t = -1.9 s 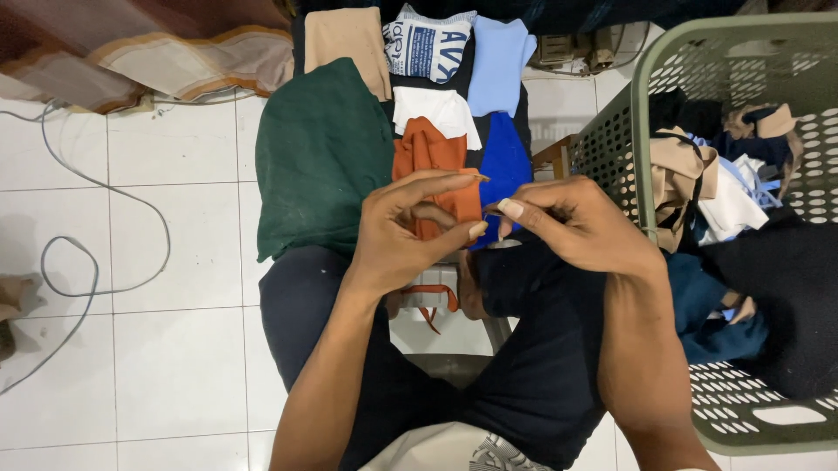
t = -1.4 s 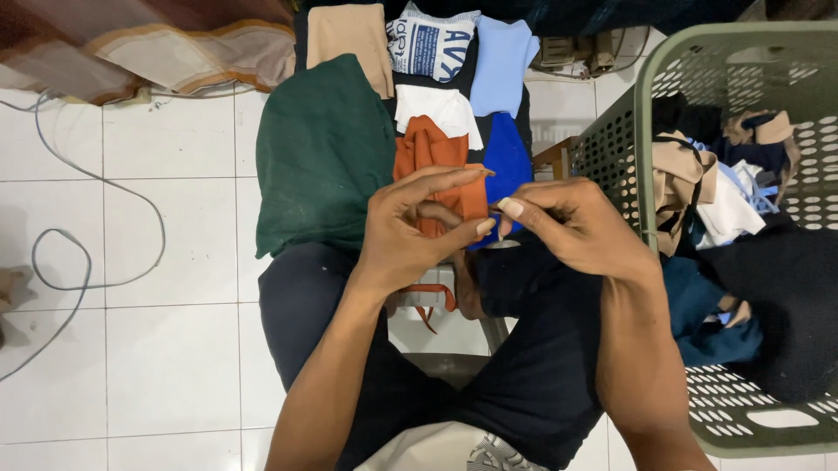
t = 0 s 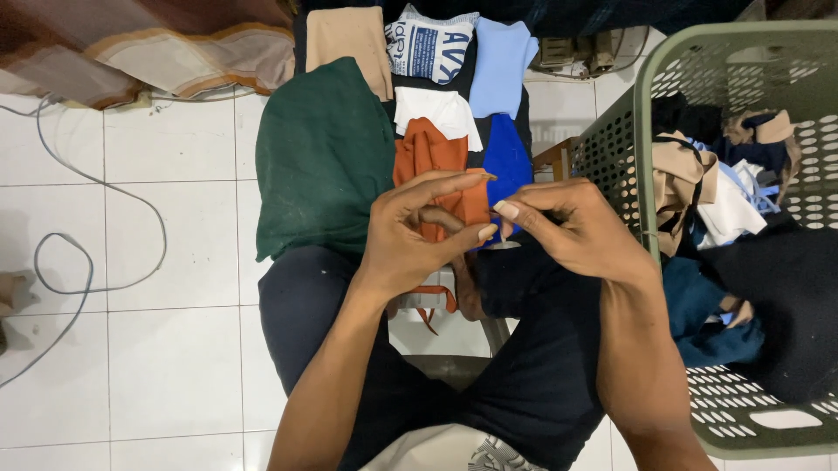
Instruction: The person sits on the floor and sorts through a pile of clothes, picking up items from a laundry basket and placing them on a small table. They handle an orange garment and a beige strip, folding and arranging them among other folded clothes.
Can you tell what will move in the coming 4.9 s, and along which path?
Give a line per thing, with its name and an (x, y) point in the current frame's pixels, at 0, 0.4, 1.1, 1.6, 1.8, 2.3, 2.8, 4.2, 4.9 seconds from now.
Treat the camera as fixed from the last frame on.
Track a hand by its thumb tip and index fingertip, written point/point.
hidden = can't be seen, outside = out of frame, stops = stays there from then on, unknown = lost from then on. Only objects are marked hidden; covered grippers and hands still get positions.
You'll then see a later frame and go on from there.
right hand: (498, 200)/(495, 236) (499, 203)/(493, 236) (499, 203)/(485, 227) (499, 202)/(483, 224) stops

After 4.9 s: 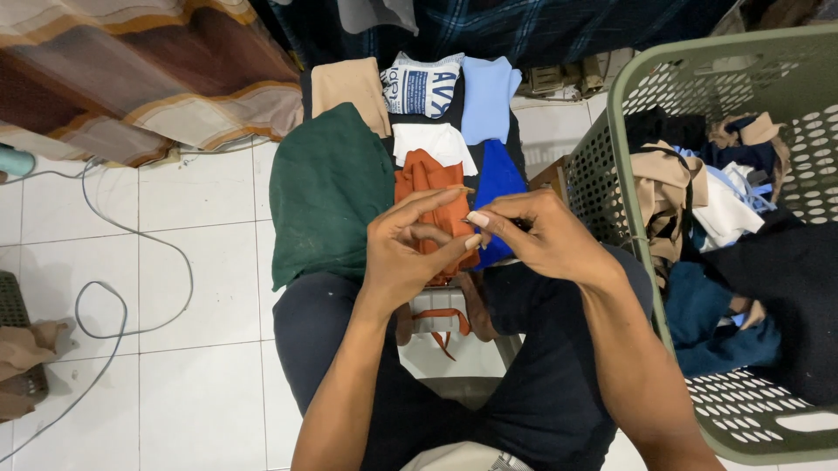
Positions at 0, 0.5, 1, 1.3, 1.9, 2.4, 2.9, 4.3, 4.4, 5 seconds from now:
thread snips: hidden (480, 220) hidden hidden hidden (481, 224) hidden (507, 253) (512, 238) (481, 167)
left hand: (475, 239)/(461, 190) (473, 239)/(460, 190) (477, 242)/(464, 190) (479, 244)/(466, 190) (481, 246)/(469, 190) (480, 246)/(468, 190) (481, 248)/(471, 190) (442, 216)/(425, 176) (442, 214)/(428, 180) (458, 177)/(455, 161)
right hand: (478, 214)/(464, 235) (478, 209)/(471, 238) (474, 217)/(463, 239) (478, 217)/(464, 236) (477, 218)/(462, 235) (482, 217)/(465, 233) (480, 219)/(463, 233) (486, 298)/(484, 277) (482, 277)/(485, 260) (447, 145)/(450, 169)

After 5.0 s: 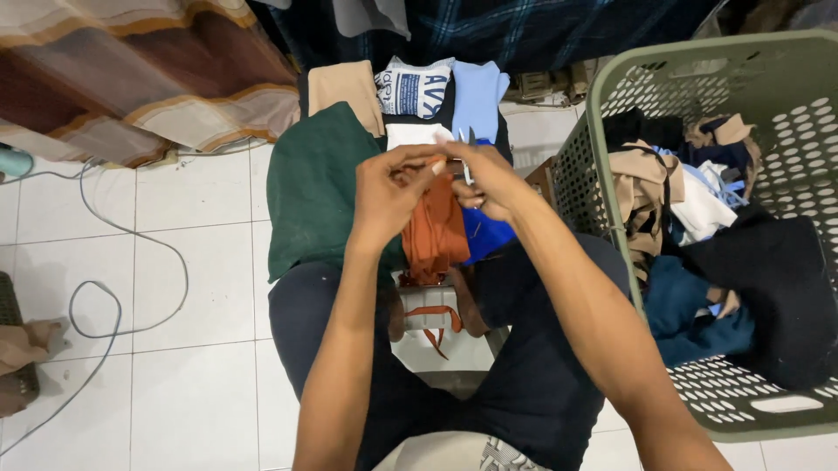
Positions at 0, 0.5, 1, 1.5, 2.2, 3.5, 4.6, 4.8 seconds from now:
thread snips: (467, 160) (470, 157) (653, 150) (685, 223) (481, 259) (468, 184) (473, 200) (473, 200)
orange garment: (433, 225) (426, 208) (432, 213) (436, 209) (428, 204) stops
beige fabric strip: (643, 190) (643, 190) (643, 190) (643, 190) (643, 190) (676, 348) hidden hidden
bunch of mixed fabric scraps: (708, 188) (708, 188) (708, 188) (708, 188) (708, 188) (708, 188) (652, 297) (722, 252)
left hand: (445, 167)/(442, 152) (437, 243)/(428, 239) (407, 196)/(404, 189) (473, 213)/(459, 203) (505, 286)/(494, 275) (494, 174)/(476, 173) (488, 193)/(481, 183) (475, 202)/(466, 193)
right hand: (435, 138)/(438, 161) (454, 172)/(455, 165) (633, 139)/(636, 138) (704, 222)/(686, 243) (542, 298)/(551, 260) (680, 334)/(678, 324) (676, 341)/(668, 324) (732, 278)/(754, 259)

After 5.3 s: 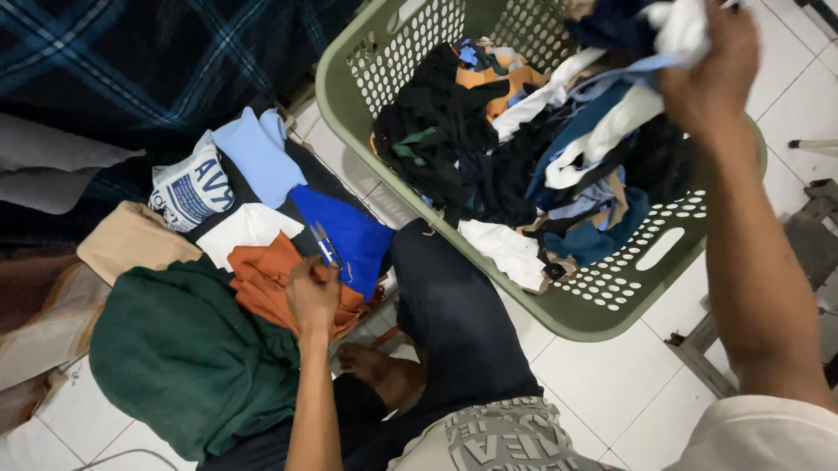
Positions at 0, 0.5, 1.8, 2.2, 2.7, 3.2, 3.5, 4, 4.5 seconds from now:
dark green folded cloth: (190, 356) (190, 356) (191, 349) (215, 339) (216, 340) (195, 365) (141, 409) (118, 421) (194, 344)
bunch of mixed fabric scraps: (626, 79) (522, 181) (546, 172) (546, 172) (546, 172) (546, 172) (546, 172) hidden hidden
left hand: (331, 265)/(319, 259) (369, 249)/(332, 228) (173, 375)/(111, 406) (170, 372)/(170, 389) (168, 379)/(180, 385) (171, 412)/(159, 394) (129, 458)/(106, 433) (62, 467)/(69, 446) (148, 364)/(157, 351)
right hand: (663, 63)/(678, 3) (466, 150)/(497, 124) (410, 209)/(411, 197) (233, 327)/(244, 296) (158, 378)/(207, 306) (163, 364)/(200, 318) (47, 447)/(133, 383) (170, 389)/(158, 355) (198, 371)/(181, 336)

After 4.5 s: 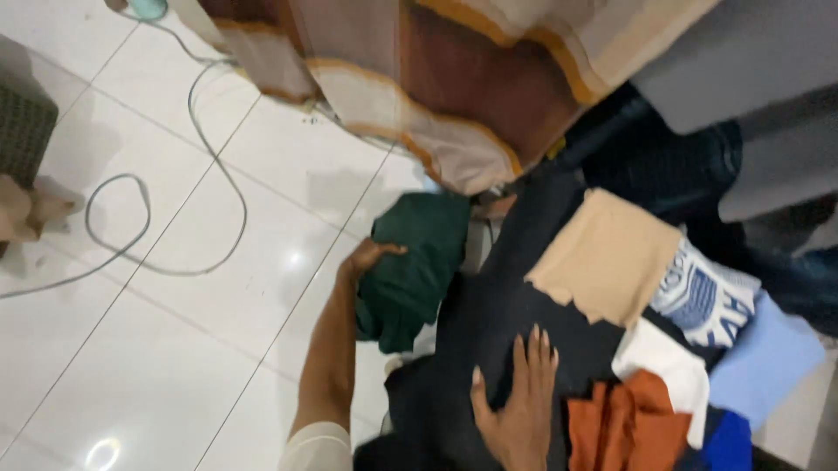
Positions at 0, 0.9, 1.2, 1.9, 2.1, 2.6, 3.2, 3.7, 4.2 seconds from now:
beige folded cloth: (608, 258) (608, 258) (608, 258) (608, 258) (608, 258) (609, 257) (501, 207) (423, 256) (421, 258)
left hand: (406, 250)/(404, 237) (412, 249)/(406, 225) (431, 290)/(423, 241) (432, 283)/(416, 259) (491, 251)/(472, 237) (625, 227)/(582, 204) (488, 170)/(475, 147) (423, 225)/(421, 219) (405, 229)/(395, 209)
right hand: (479, 372)/(518, 337) (480, 365)/(520, 333) (480, 356)/(519, 326) (485, 370)/(525, 334) (519, 389)/(544, 357) (505, 414)/(533, 383) (496, 405)/(529, 375) (495, 401)/(527, 370) (492, 399)/(525, 369)

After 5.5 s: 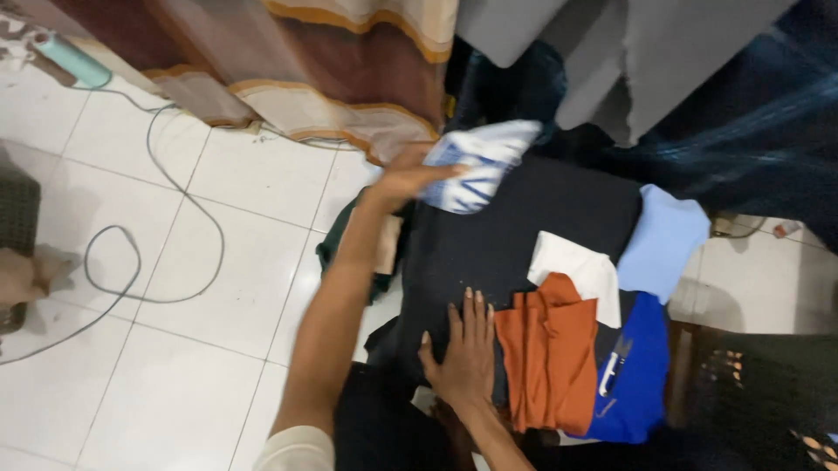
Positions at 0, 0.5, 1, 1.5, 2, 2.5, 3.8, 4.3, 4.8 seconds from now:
white cloth with blue lettering: (477, 166) (367, 227) (373, 231) (377, 237) (377, 237) (377, 237) (377, 237) (377, 237) hidden
small white folded cloth: (576, 270) (576, 270) (576, 270) (576, 270) (557, 233) (368, 218) (367, 232) (367, 232) hidden
light blue folded cloth: (663, 241) (663, 241) (663, 241) (663, 241) (663, 241) (663, 241) (671, 243) (495, 156) (372, 227)
left hand: (466, 172)/(467, 166) (368, 227)/(364, 228) (366, 225)/(346, 223) (572, 238)/(570, 211) (546, 225)/(543, 223) (362, 209)/(356, 199) (685, 247)/(652, 223) (512, 168)/(490, 133) (378, 220)/(368, 209)

